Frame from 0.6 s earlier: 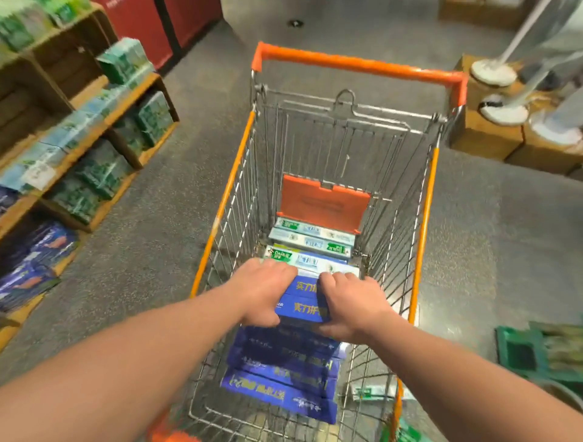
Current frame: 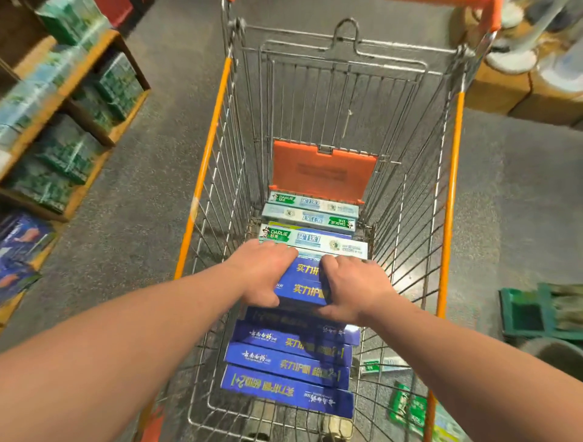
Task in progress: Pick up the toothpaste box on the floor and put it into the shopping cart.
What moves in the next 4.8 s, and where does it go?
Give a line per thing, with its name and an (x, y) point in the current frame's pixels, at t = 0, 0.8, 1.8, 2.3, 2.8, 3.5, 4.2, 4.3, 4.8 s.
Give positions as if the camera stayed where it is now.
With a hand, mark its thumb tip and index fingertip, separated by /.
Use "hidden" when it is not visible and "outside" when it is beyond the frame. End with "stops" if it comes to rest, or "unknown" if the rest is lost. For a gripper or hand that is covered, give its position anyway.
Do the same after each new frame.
green and white Darlie toothpaste box: (384, 365) (384, 365) (384, 365) (384, 365) (384, 365) (390, 350) (399, 355) (399, 356) (407, 364)
green and white Darlie toothpaste box: (424, 418) (424, 418) (424, 418) (424, 418) (424, 418) (424, 418) (428, 422) (427, 419) (423, 396)
left hand: (277, 298)/(283, 267) (305, 304)/(301, 233) outside outside/(550, 416) (456, 420)/(446, 379) (402, 370)/(404, 360) (411, 381)/(407, 361) (406, 378)/(403, 366) (415, 407)/(414, 367)
right hand: (311, 310)/(328, 274) (312, 307)/(324, 237) outside outside (459, 421)/(465, 390) (416, 417)/(420, 384) (417, 419)/(425, 402) (416, 418)/(425, 399) (419, 402)/(420, 395)

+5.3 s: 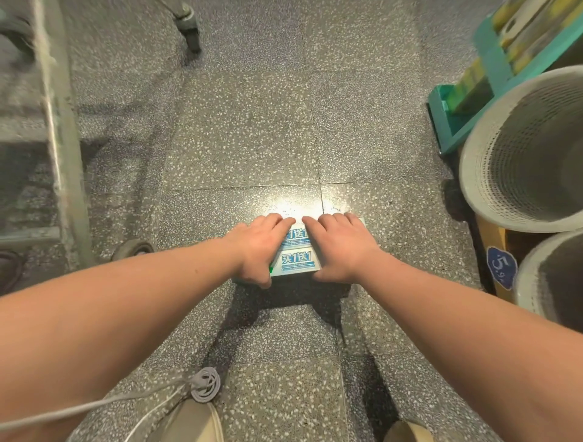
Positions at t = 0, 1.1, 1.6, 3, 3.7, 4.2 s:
green and white Darlie toothpaste box: (296, 237) (309, 161) hidden hidden outside outside
green and white Darlie toothpaste box: (297, 262) (321, 141) hidden hidden hidden hidden
left hand: (272, 283)/(295, 216) (246, 202)/(263, 101) unknown
right hand: (311, 275)/(304, 216) (363, 194)/(355, 95) unknown

